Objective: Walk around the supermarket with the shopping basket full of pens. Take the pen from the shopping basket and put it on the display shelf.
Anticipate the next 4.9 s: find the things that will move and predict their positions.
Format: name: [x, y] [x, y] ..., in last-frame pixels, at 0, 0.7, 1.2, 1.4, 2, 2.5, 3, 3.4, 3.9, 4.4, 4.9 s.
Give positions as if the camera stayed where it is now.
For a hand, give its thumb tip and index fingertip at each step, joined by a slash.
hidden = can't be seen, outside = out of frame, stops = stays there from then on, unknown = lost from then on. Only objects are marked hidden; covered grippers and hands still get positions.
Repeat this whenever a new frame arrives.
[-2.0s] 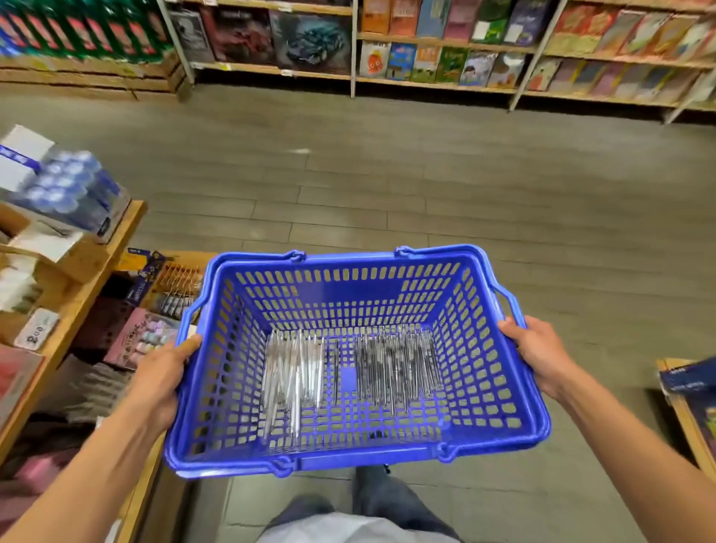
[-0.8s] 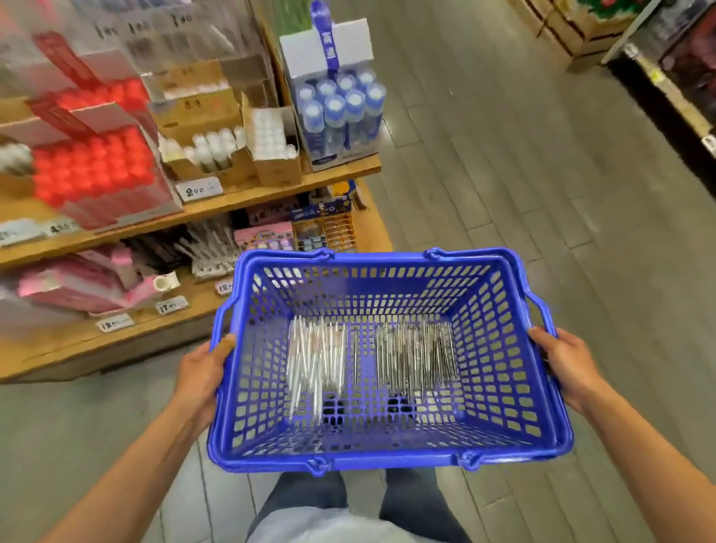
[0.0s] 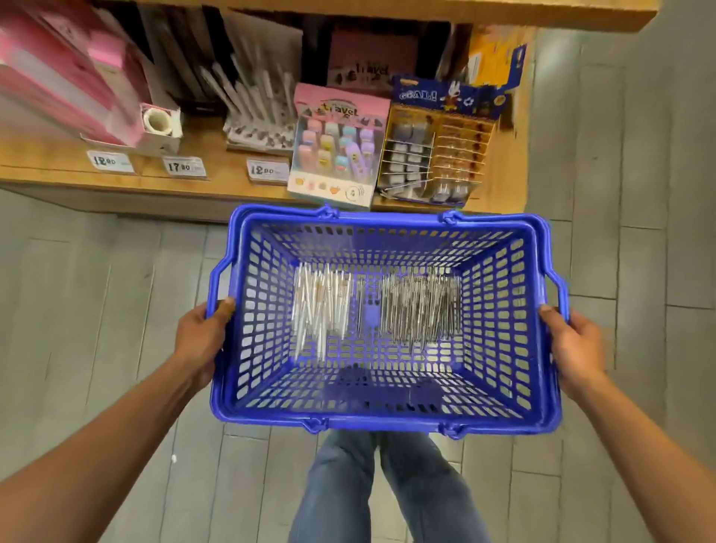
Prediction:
blue shopping basket: [383, 320] [378, 304] [374, 293] [374, 291] [371, 291] [373, 285] stops
left hand: [232, 299]/[240, 311] [272, 289]/[276, 295] [275, 279]/[278, 284] [276, 275]/[278, 282] [275, 271]/[267, 260] [337, 272]/[340, 272] [353, 285]/[355, 284] [354, 280]/[350, 275] [347, 275]/[343, 266] [345, 280]/[345, 279] [355, 268]/[340, 270]
right hand: [542, 306]/[535, 315] [477, 295]/[476, 301] [464, 283]/[465, 290] [465, 284]/[467, 289] [459, 280]/[476, 267] [395, 271]/[393, 270] [390, 280]/[386, 282] [380, 285]/[382, 285] [372, 287]/[376, 286] [369, 285]/[377, 282] [352, 287]/[359, 288]

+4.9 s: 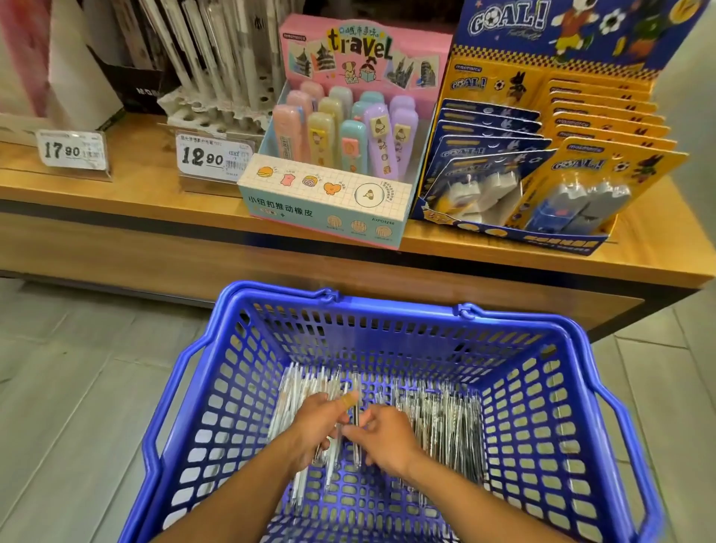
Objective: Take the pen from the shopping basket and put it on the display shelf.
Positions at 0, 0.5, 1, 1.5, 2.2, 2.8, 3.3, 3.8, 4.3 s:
bunch of dark pens: [436, 425] [327, 412] [328, 411] [317, 411] [324, 407] [331, 408] stops
left hand: [355, 389]/[328, 393] [345, 392]/[329, 390] [357, 384]/[324, 383] [330, 391]/[330, 393] [340, 391]/[338, 393] [349, 392]/[333, 385] [352, 400]/[329, 388] [364, 386]/[329, 385] [352, 396]/[345, 401]
right hand: [345, 427]/[358, 432] [383, 421]/[387, 420] [346, 414]/[348, 421] [367, 336]/[366, 354] [375, 383]/[382, 398] [381, 428]/[391, 430] [387, 423]/[392, 420] [338, 423]/[344, 427] [396, 441]/[397, 436]

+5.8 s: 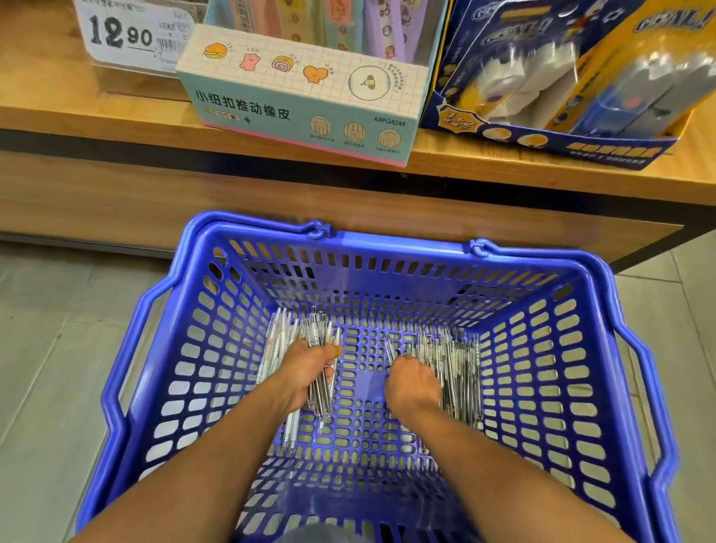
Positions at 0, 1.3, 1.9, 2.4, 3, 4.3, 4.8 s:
left hand: [340, 350]/[325, 346] [351, 356]/[323, 345] [356, 361]/[323, 339] [356, 354]/[315, 338] [343, 358]/[304, 338] [348, 352]/[306, 337] [368, 361]/[334, 334]
right hand: [396, 381]/[402, 368] [394, 360]/[402, 358] [382, 361]/[388, 370] [363, 367]/[370, 365] [411, 378]/[418, 373] [425, 390]/[427, 368] [352, 354]/[355, 352]

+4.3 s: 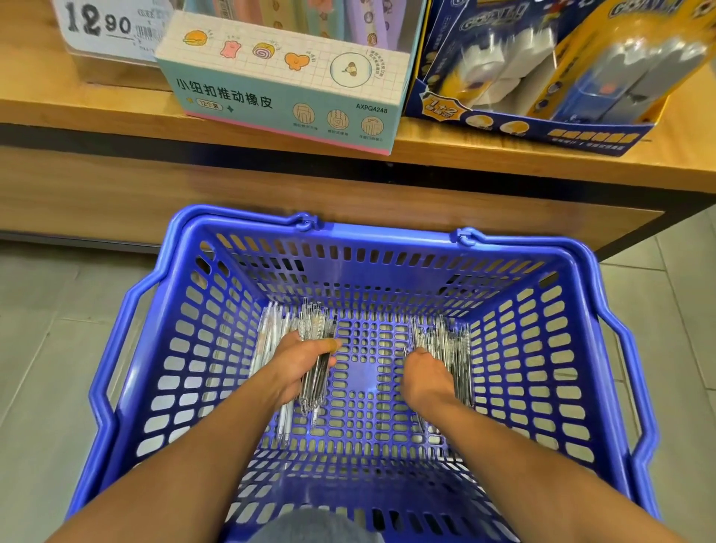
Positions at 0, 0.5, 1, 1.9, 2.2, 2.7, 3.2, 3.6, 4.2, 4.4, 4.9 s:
bunch of dark pens: [314, 358] [322, 357] [323, 357] [297, 372] [219, 409] hidden hidden hidden hidden hidden hidden
dark pen: hidden hidden hidden [422, 374] [500, 403] hidden hidden hidden hidden hidden hidden
left hand: [340, 345]/[299, 331] [360, 352]/[327, 327] [351, 358]/[308, 330] [324, 352]/[290, 343] [271, 390]/[273, 396] unknown
right hand: [418, 381]/[419, 359] [344, 346]/[347, 344] [417, 336]/[422, 339] [414, 344]/[415, 344] [476, 345]/[481, 344] unknown

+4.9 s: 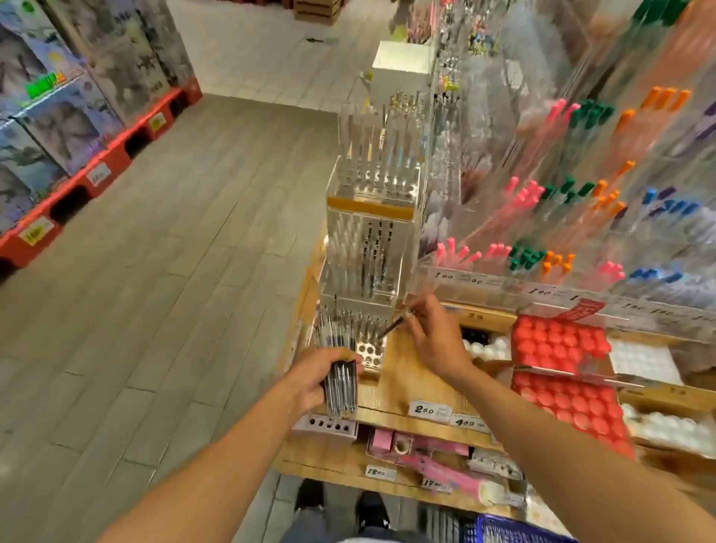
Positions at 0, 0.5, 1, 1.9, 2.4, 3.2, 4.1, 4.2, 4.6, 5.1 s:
bunch of dark pens: [339, 372] [335, 368] [342, 372] [326, 362] [327, 359] [329, 361] [312, 356] [312, 357] [314, 361] [321, 363]
dark pen: [396, 324] [381, 339] hidden hidden hidden hidden hidden hidden hidden hidden
dark pen: hidden hidden [364, 353] [381, 320] [374, 330] hidden hidden hidden hidden hidden
dark pen: hidden hidden hidden hidden hidden [344, 341] [369, 319] [369, 320] [364, 332] hidden
left hand: [357, 360]/[360, 359] [356, 360]/[359, 365] [363, 368]/[368, 373] [345, 351]/[350, 356] [345, 350]/[348, 354] [351, 357]/[346, 350] [328, 349]/[328, 348] [330, 349]/[330, 348] [335, 355]/[333, 354] [343, 361]/[341, 360]
right hand: [405, 316]/[407, 313] [384, 332]/[386, 331] [368, 332]/[367, 335] [382, 313]/[386, 310] [377, 320]/[380, 316] [346, 322]/[352, 319] [370, 313]/[371, 316] [374, 313]/[370, 314] [367, 324]/[365, 316] [343, 323]/[346, 322]

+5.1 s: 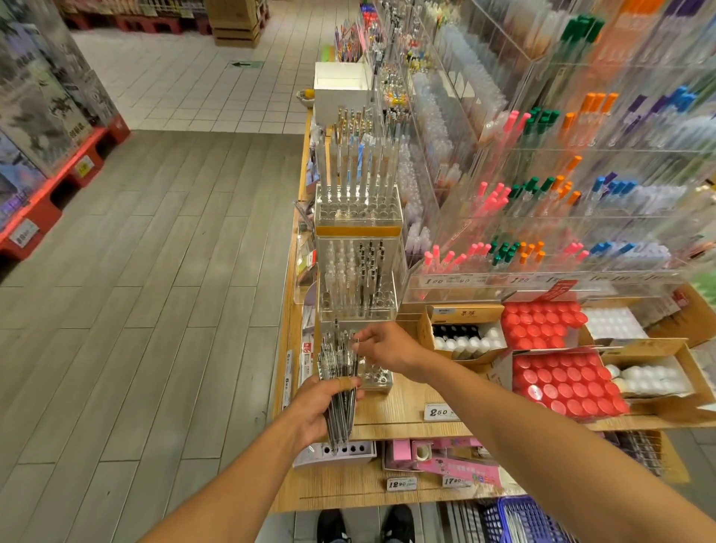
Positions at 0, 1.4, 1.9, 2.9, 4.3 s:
bunch of dark pens: [339, 392] [322, 390] [330, 394] [306, 388] [324, 394]
dark pen: hidden hidden [343, 367] [359, 338] hidden
left hand: [362, 386]/[356, 384] [339, 375]/[338, 378] [351, 382]/[341, 378] [319, 370]/[327, 371] [342, 378]/[353, 381]
right hand: [353, 348]/[354, 345] [363, 337]/[362, 335] [341, 354]/[344, 350] [363, 328]/[367, 322] [342, 350]/[335, 346]

